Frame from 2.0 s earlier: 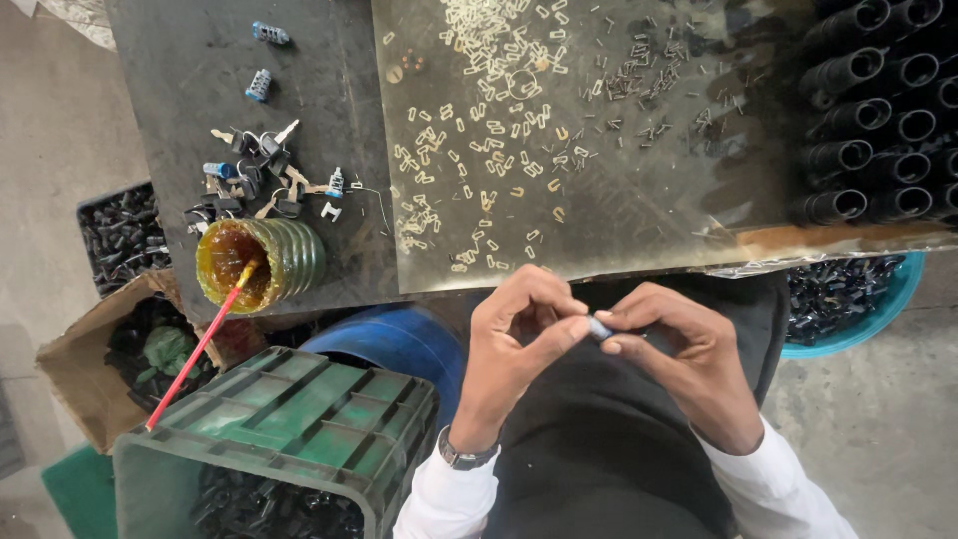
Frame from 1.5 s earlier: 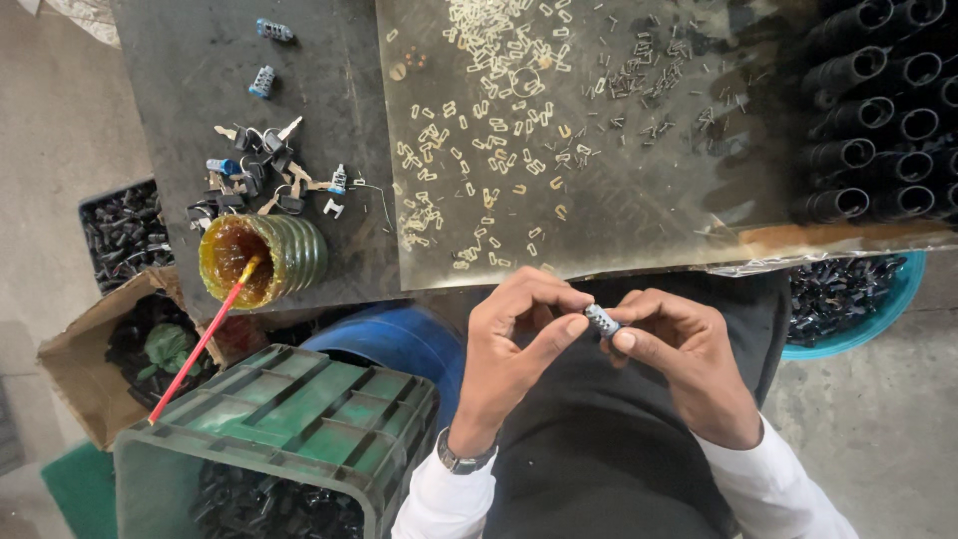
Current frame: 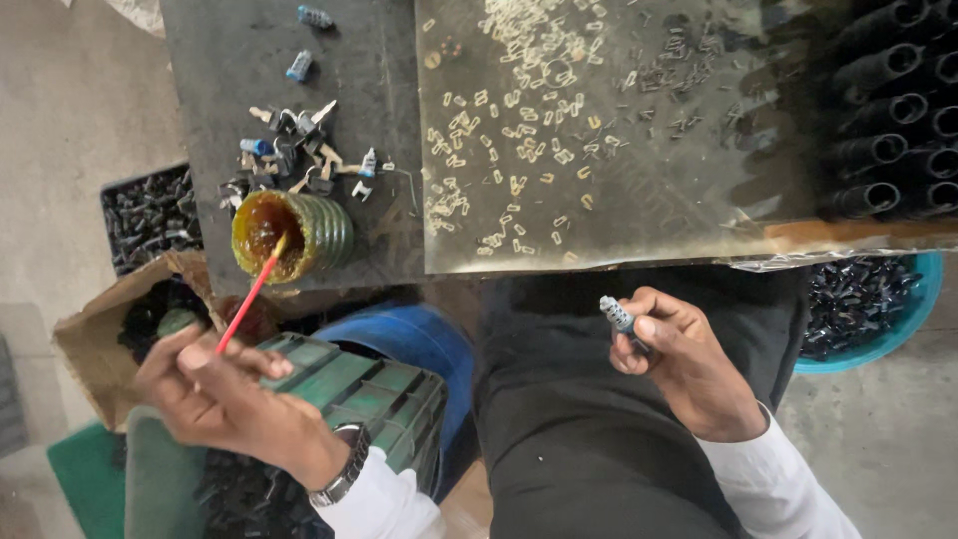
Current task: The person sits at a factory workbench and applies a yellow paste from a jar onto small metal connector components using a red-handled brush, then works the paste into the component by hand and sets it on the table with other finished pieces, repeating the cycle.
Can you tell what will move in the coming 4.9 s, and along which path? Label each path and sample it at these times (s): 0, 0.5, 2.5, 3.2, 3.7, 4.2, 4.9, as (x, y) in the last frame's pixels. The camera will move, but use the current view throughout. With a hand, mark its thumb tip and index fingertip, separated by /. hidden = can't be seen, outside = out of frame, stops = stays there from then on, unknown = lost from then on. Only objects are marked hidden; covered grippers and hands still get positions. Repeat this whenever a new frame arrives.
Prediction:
red-handled brush: (247, 304) (406, 358) (155, 298) stops
bunch of lock cylinders with keys: hidden hidden hidden outside (451, 76) stops
left hand: (189, 341)/(199, 332) (305, 408)/(348, 382) unknown
right hand: (644, 323)/(634, 324) (633, 328)/(628, 326) (762, 295)/(779, 275) (754, 266)/(753, 254) (715, 269)/(719, 252) (646, 295)/(645, 280) unknown

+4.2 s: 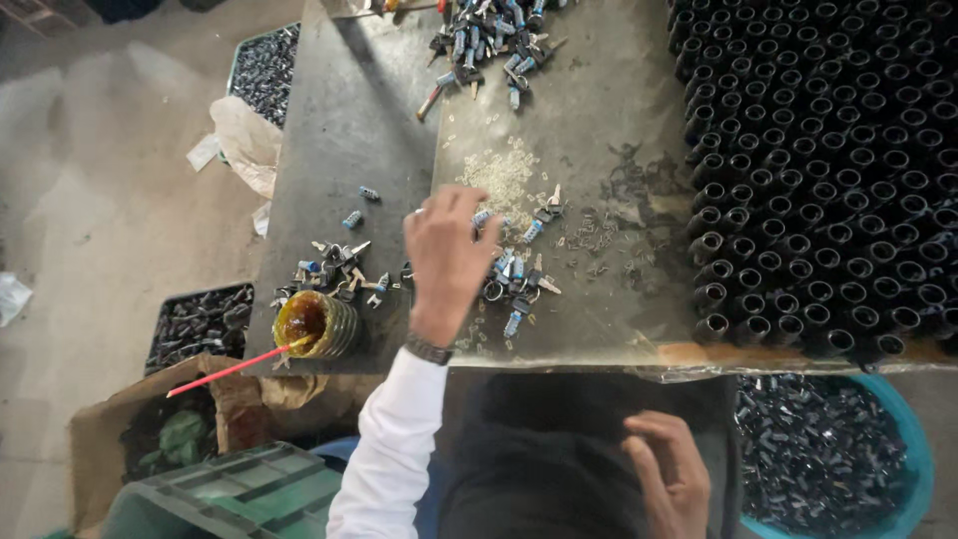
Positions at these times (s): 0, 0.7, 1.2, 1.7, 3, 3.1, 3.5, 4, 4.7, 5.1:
blue-grey lock cylinder with key: hidden (526, 281) (491, 282) (538, 291) (601, 431) (598, 436) (597, 429) (610, 428) (599, 430) (596, 429)
left hand: (501, 222)/(488, 202) (543, 288)/(538, 268) (502, 281)/(495, 267) (543, 294)/(541, 277) (525, 360)/(523, 338) (513, 360)/(512, 340) (554, 374)/(546, 337) (564, 400)/(563, 386) (581, 428)/(581, 412) (577, 428)/(578, 411)

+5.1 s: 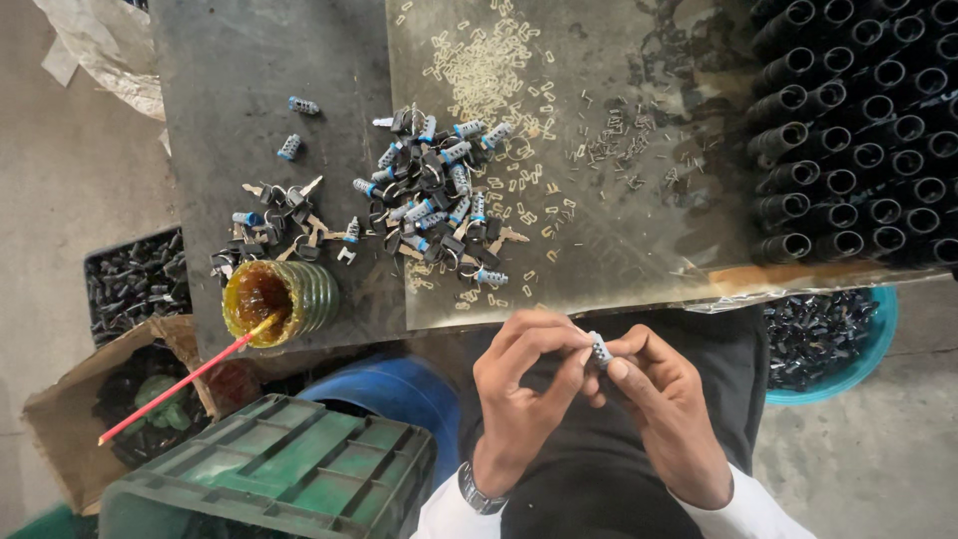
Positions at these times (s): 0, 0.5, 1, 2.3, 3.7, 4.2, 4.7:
red-handled brush: (187, 380) (187, 380) (187, 380) (207, 353) (441, 380) (451, 366) (445, 371)
blue-grey lock cylinder with key: (599, 349) (600, 349) (587, 340) (547, 343) (563, 349) (567, 347) (564, 356)
left hand: (580, 353)/(581, 337) (582, 351)/(583, 330) (382, 349)/(353, 334) (198, 351)/(205, 345) (405, 388)/(418, 373) (411, 372)/(427, 361) (406, 375)/(421, 364)
right hand: (615, 364)/(607, 363) (615, 363)/(606, 359) (609, 339)/(586, 357) (564, 347)/(553, 354) (585, 350)/(570, 359) (589, 343)/(580, 365) (582, 351)/(580, 367)

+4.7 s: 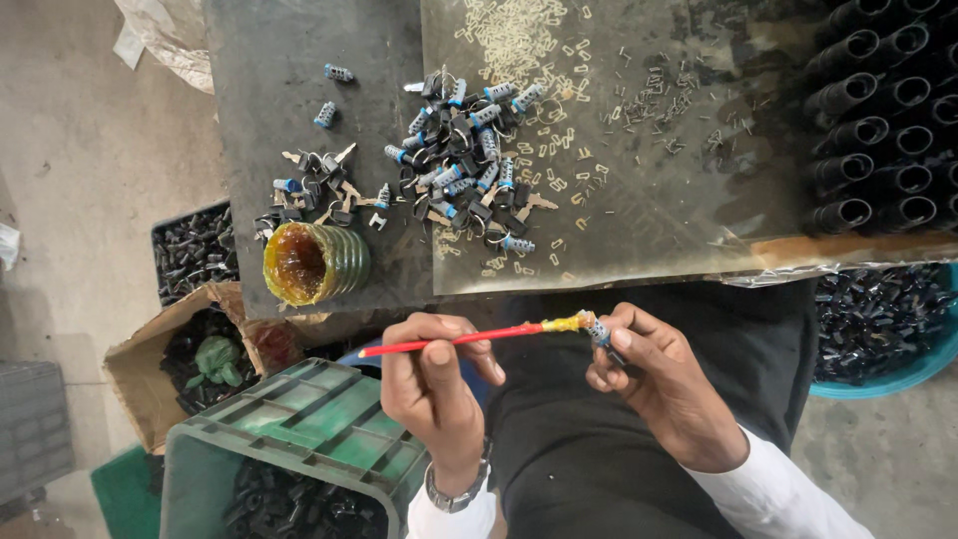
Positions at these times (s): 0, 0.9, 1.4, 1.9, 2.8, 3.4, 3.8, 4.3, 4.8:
red-handled brush: (474, 337) (221, 332) stops
blue-grey lock cylinder with key: (599, 332) (850, 325) hidden hidden hidden hidden hidden hidden hidden
blue-grey lock cylinder with key: (516, 243) (516, 243) (506, 237) (469, 253) (665, 361) (659, 344) (668, 332) (663, 331) (657, 334)
left hand: (437, 340)/(452, 331) (193, 356)/(188, 347) (508, 265)/(522, 238) (476, 261)/(458, 252) (603, 293)/(602, 256) (628, 330)/(629, 317) (641, 330)/(647, 317) (645, 329)/(650, 314) (641, 334)/(635, 311)
right hand: (618, 328)/(615, 344) (837, 341)/(831, 327) (707, 419)/(687, 386) outside (663, 375)/(632, 365) (652, 362)/(635, 344) (698, 324)/(657, 376) (695, 327)/(641, 366) (683, 327)/(635, 362)

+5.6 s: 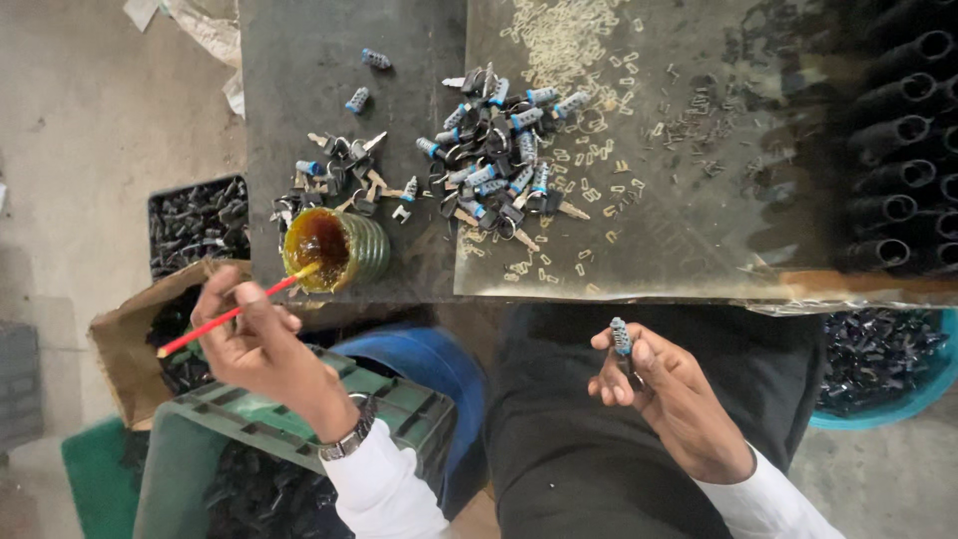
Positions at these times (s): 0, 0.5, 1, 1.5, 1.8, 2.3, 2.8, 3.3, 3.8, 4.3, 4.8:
red-handled brush: (239, 310) (438, 348) (495, 338) (200, 391) (223, 271) stops
blue-grey lock cylinder with key: (621, 337) (607, 343) (604, 348) (705, 351) hidden hidden hidden hidden hidden hidden hidden
blue-grey lock cylinder with key: hidden hidden hidden hidden hidden (481, 228) (474, 222) (643, 367) (664, 356) (655, 323) (691, 319)
left hand: (246, 287)/(226, 282) (428, 336)/(416, 333) (491, 329)/(477, 324) (215, 364)/(203, 366) (281, 332)/(268, 333) (500, 224)/(483, 212) (455, 231)/(449, 223) (619, 357)/(613, 336) (649, 198)/(660, 159) (666, 299)/(658, 247) (664, 327)/(664, 320)
right hand: (641, 337)/(596, 348) (630, 347)/(607, 349) (628, 350)/(617, 351) (733, 360)/(718, 356) (866, 372)/(861, 370) (747, 362)/(753, 344) (612, 356)/(596, 343) (620, 371)/(596, 367) (674, 365)/(637, 370) (658, 339)/(638, 327) (664, 289)/(643, 289)

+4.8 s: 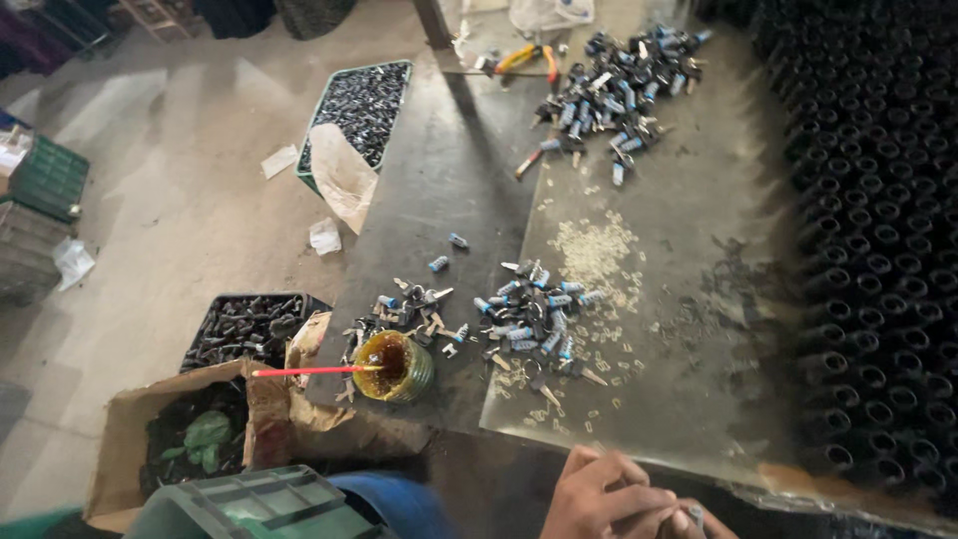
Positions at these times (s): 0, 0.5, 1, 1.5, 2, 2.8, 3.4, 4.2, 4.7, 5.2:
red-handled brush: (314, 371) (314, 371) (314, 371) (314, 371) (314, 371) (314, 371) (314, 371) (314, 371) (306, 392) (363, 431)
blue-grey lock cylinder with key: (695, 517) (714, 515) (715, 507) (693, 469) (710, 446) (685, 503) (680, 501) (655, 512) (621, 508) (604, 502)
left hand: (666, 512)/(666, 503) (664, 515)/(672, 509) (661, 496)/(661, 484) (625, 444)/(626, 448) (611, 443)/(611, 436) (662, 498)/(660, 483) (663, 504)/(658, 492) (338, 417)/(323, 404) (287, 395)/(296, 388) (317, 431)/(346, 434)
right hand: (670, 485)/(651, 482) (669, 499)/(665, 491) (683, 495)/(686, 485) (672, 462)/(683, 454) (690, 445)/(695, 440) (685, 532)/(704, 509) (680, 516)/(697, 520) (670, 523)/(676, 501) (637, 525)/(641, 492) (620, 523)/(626, 493)

